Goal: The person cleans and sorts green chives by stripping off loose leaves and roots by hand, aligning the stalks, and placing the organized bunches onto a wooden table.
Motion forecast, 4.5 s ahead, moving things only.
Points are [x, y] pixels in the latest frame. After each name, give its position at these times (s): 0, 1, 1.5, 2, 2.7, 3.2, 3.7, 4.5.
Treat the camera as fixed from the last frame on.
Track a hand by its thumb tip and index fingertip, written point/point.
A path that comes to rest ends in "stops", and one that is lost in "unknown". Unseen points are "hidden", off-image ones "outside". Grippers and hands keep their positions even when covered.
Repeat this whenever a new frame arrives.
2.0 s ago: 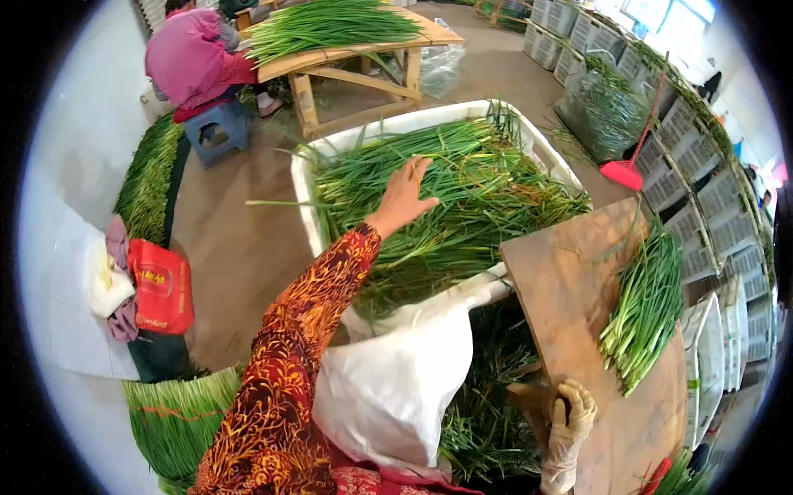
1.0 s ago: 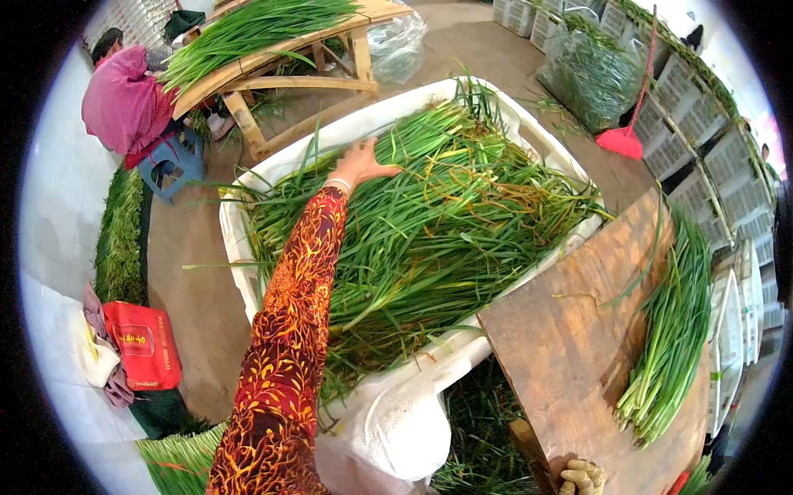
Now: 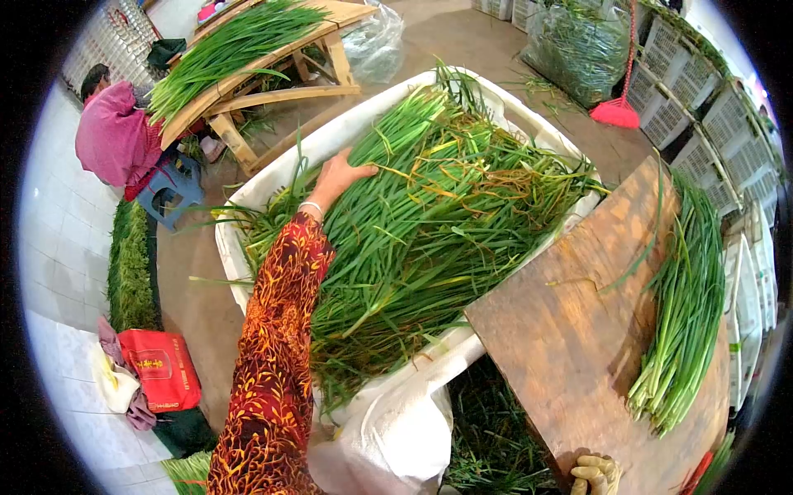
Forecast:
bunch of green chives: [378, 167] [360, 217] [363, 200] [376, 207] [370, 206] [335, 227] [309, 222] [342, 215]
left hand: [377, 170]/[352, 149] [368, 235]/[334, 171] [366, 152]/[346, 132] [386, 185]/[359, 139] [369, 183]/[350, 154] [325, 214]/[324, 202] [326, 224]/[320, 210] [332, 231]/[338, 226]
right hand: [582, 472]/[580, 467] [583, 478]/[582, 471] [582, 472]/[579, 467] [584, 474]/[581, 467] [586, 475]/[584, 469] [564, 480]/[568, 469] [386, 102]/[382, 101] [397, 136]/[408, 146]

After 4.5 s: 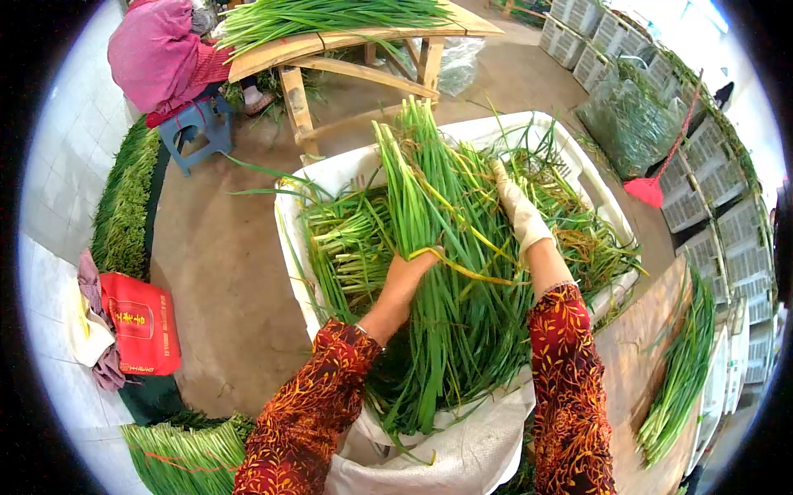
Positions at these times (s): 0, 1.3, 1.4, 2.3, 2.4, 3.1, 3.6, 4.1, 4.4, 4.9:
bunch of green chives: [444, 235] [525, 259] [556, 280] [441, 483] [450, 483] [665, 474] [594, 485] outside [567, 483] [561, 486]
left hand: [438, 251]/[434, 244] [543, 333]/[464, 184] [552, 339]/[513, 203] [465, 464]/[486, 477] [474, 484]/[503, 492] unknown
right hand: [495, 168]/[492, 178] [620, 178]/[560, 162] [633, 206]/[567, 182] [537, 494]/[494, 425] [534, 462]/[486, 427] outside/[625, 484] outside outside outside outside

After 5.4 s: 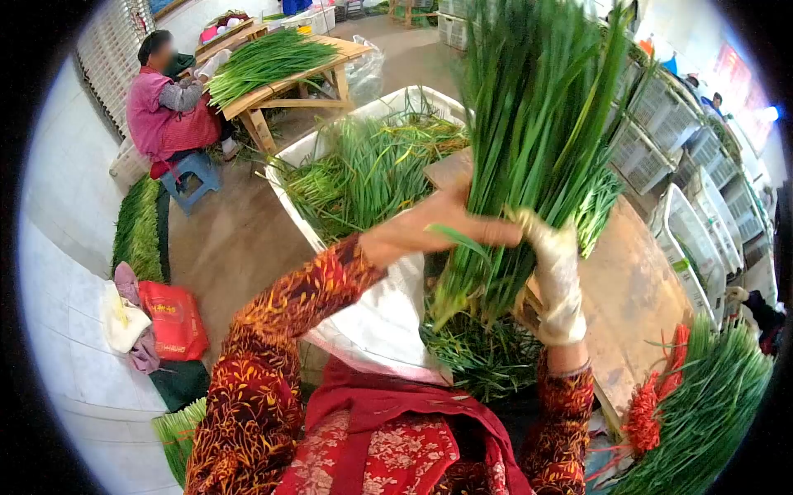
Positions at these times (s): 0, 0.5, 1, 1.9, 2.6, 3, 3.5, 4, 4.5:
bunch of green chives: [527, 148] [564, 90] [541, 53] [522, 73] [378, 84] [414, 58] [460, 99] [450, 134] [430, 97]
left hand: [524, 243]/[527, 193] [526, 149]/[516, 87] [547, 45]/[537, 31] [498, 52]/[498, 38] outside outside unknown
right hand: [519, 215]/[523, 192] [522, 132]/[529, 114] [531, 51]/[537, 40] [526, 91]/[515, 59] [474, 290]/[468, 308] [520, 262]/[496, 245] [573, 240]/[562, 213] [569, 256]/[545, 237] [548, 253]/[532, 221]

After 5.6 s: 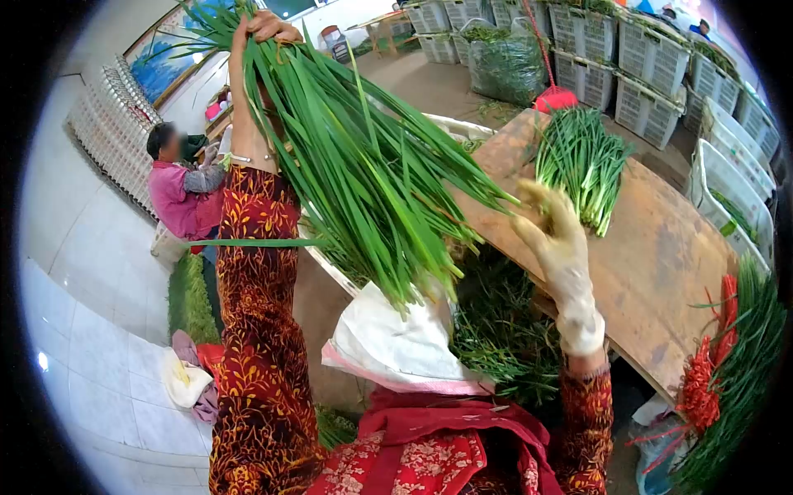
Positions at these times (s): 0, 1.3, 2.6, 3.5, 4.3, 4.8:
bunch of green chives: [359, 161] [377, 153] [394, 134] [420, 156] [371, 265] [376, 273]
left hand: [246, 20]/[249, 25] [285, 9]/[295, 19] [297, 16]/[310, 26] [313, 17]/[324, 29] [280, 227]/[291, 230] [281, 234]/[291, 237]
right hand: [517, 216]/[526, 194] [466, 266]/[493, 207] [501, 218]/[489, 224] [479, 268]/[480, 255] [479, 294]/[479, 283] [476, 322]/[473, 321]

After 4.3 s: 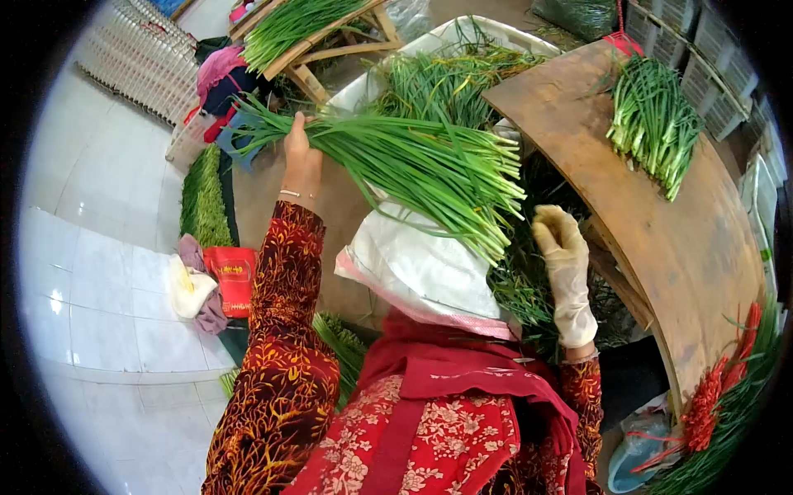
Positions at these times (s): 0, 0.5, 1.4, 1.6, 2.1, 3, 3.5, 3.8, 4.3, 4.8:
bunch of green chives: [403, 165] [408, 174] [400, 173] [407, 177] [395, 171] [382, 160] [406, 168] [411, 176] [406, 181] [395, 175]
left hand: [297, 112]/[310, 116] [296, 121]/[309, 124] [297, 121]/[305, 128] [297, 127]/[305, 134] [288, 116]/[296, 124] [284, 109]/[294, 105] [298, 108]/[306, 119] [301, 114]/[306, 123] [299, 123]/[308, 132] [286, 118]/[299, 122]
right hand: [538, 225]/[539, 211] [525, 258]/[521, 255] [522, 222]/[512, 225] [570, 290]/[562, 292] [558, 244]/[544, 245] [487, 131]/[481, 139] [561, 246]/[542, 254] [523, 175]/[496, 175] [545, 247]/[530, 255] [473, 215]/[482, 208]

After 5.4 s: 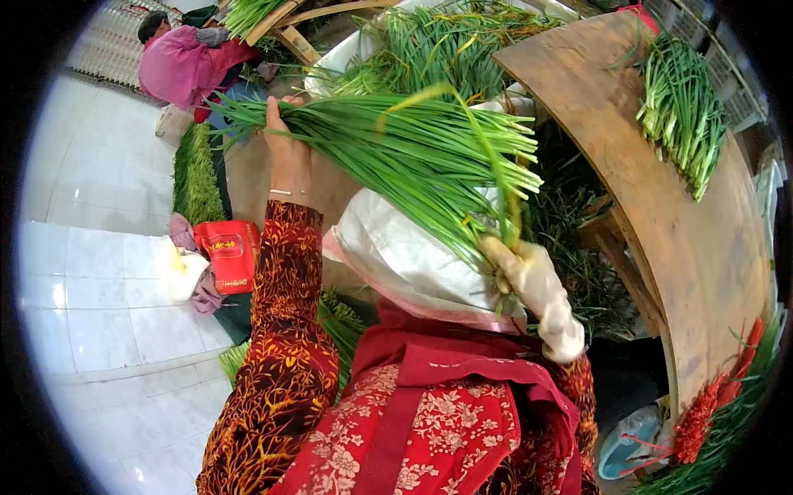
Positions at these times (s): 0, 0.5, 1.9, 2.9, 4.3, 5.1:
bunch of green chives: [403, 155] [397, 156] outside [586, 128] [391, 136] [397, 139]
right hand: [488, 242]/[483, 258] [478, 219]/[475, 238] [595, 238]/[637, 174] [609, 218]/[581, 158] [497, 142]/[500, 136] [512, 123]/[511, 122]

